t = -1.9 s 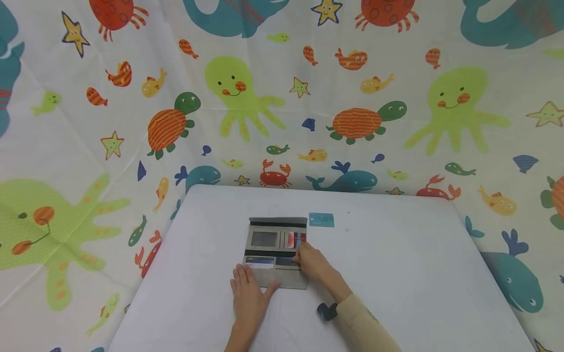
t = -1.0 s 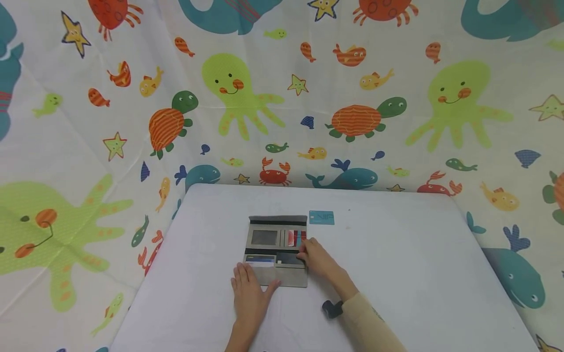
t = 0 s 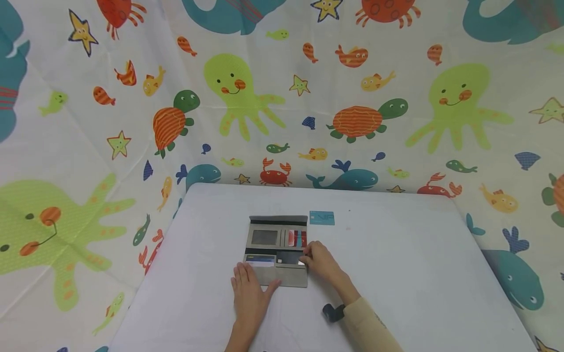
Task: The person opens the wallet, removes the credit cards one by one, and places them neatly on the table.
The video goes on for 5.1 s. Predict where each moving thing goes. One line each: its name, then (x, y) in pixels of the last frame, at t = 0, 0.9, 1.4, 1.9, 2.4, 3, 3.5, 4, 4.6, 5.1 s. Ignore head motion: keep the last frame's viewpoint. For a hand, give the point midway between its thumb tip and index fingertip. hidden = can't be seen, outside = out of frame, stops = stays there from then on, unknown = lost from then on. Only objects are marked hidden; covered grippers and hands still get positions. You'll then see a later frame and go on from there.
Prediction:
black credit card: (290, 258) (290, 257) (290, 256) (291, 255) (299, 248) (311, 243) (319, 238) (323, 234) stops
right hand: (298, 259) (297, 257) (298, 254) (299, 251) (307, 245) (319, 241) (326, 240) (330, 235) stops

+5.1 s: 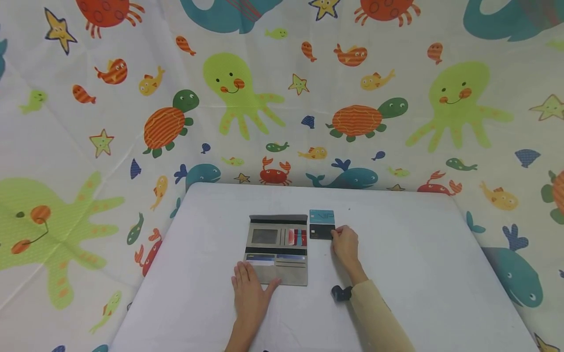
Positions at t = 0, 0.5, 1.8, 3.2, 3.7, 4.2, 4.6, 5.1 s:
right hand: (330, 233) (331, 233) (306, 240) (295, 257) stops

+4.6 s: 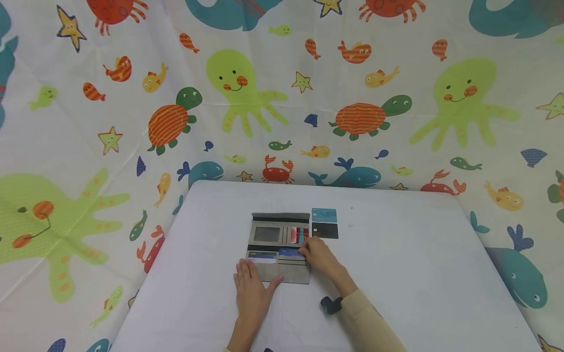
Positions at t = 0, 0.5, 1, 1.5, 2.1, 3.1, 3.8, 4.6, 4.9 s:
blue VIP card: (292, 252) (293, 252) (293, 251) (293, 250) (294, 245) (299, 241) (311, 239) (325, 243) (328, 245)
right hand: (296, 253) (297, 253) (297, 250) (297, 250) (299, 243) (305, 241) (316, 240) (332, 244) (335, 247)

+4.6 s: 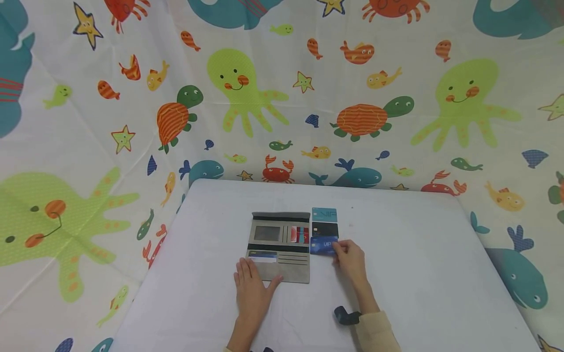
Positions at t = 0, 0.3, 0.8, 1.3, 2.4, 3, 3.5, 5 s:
right hand: (331, 246) (333, 249) (335, 250) (334, 249) (322, 245) (294, 246) (280, 248) (265, 260)

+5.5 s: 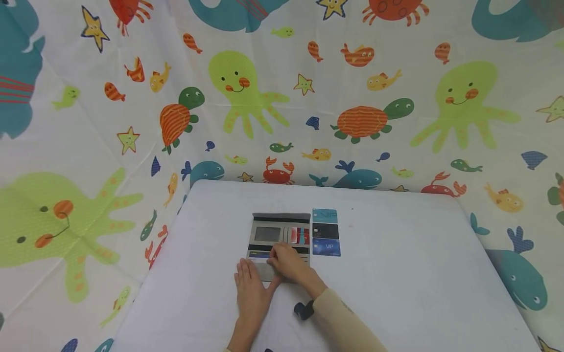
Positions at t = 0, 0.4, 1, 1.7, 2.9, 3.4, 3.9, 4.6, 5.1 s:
white credit card: (262, 260) (261, 257) (262, 255) (263, 260) (265, 258) (265, 257) (266, 257) (267, 254) (272, 243)
right hand: (264, 262) (266, 258) (266, 257) (269, 260) (270, 255) (271, 254) (271, 259) (273, 252) (277, 244)

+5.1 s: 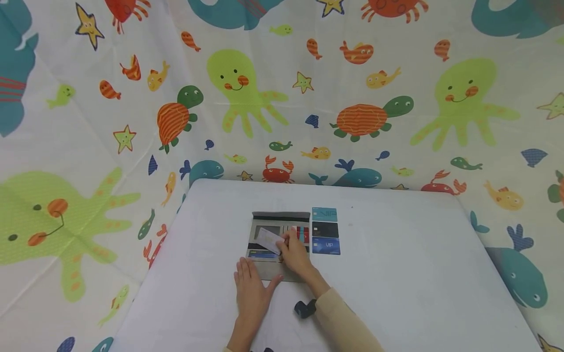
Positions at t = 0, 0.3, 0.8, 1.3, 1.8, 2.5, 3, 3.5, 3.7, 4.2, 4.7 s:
white credit card: (270, 241) (275, 237) (287, 241) (303, 241) (320, 246) (326, 263) (327, 264) (326, 264) (326, 264) (325, 264) hidden
right hand: (275, 241) (280, 240) (292, 239) (308, 241) (327, 248) (333, 263) (335, 266) (335, 266) (335, 265) (329, 257) (308, 250)

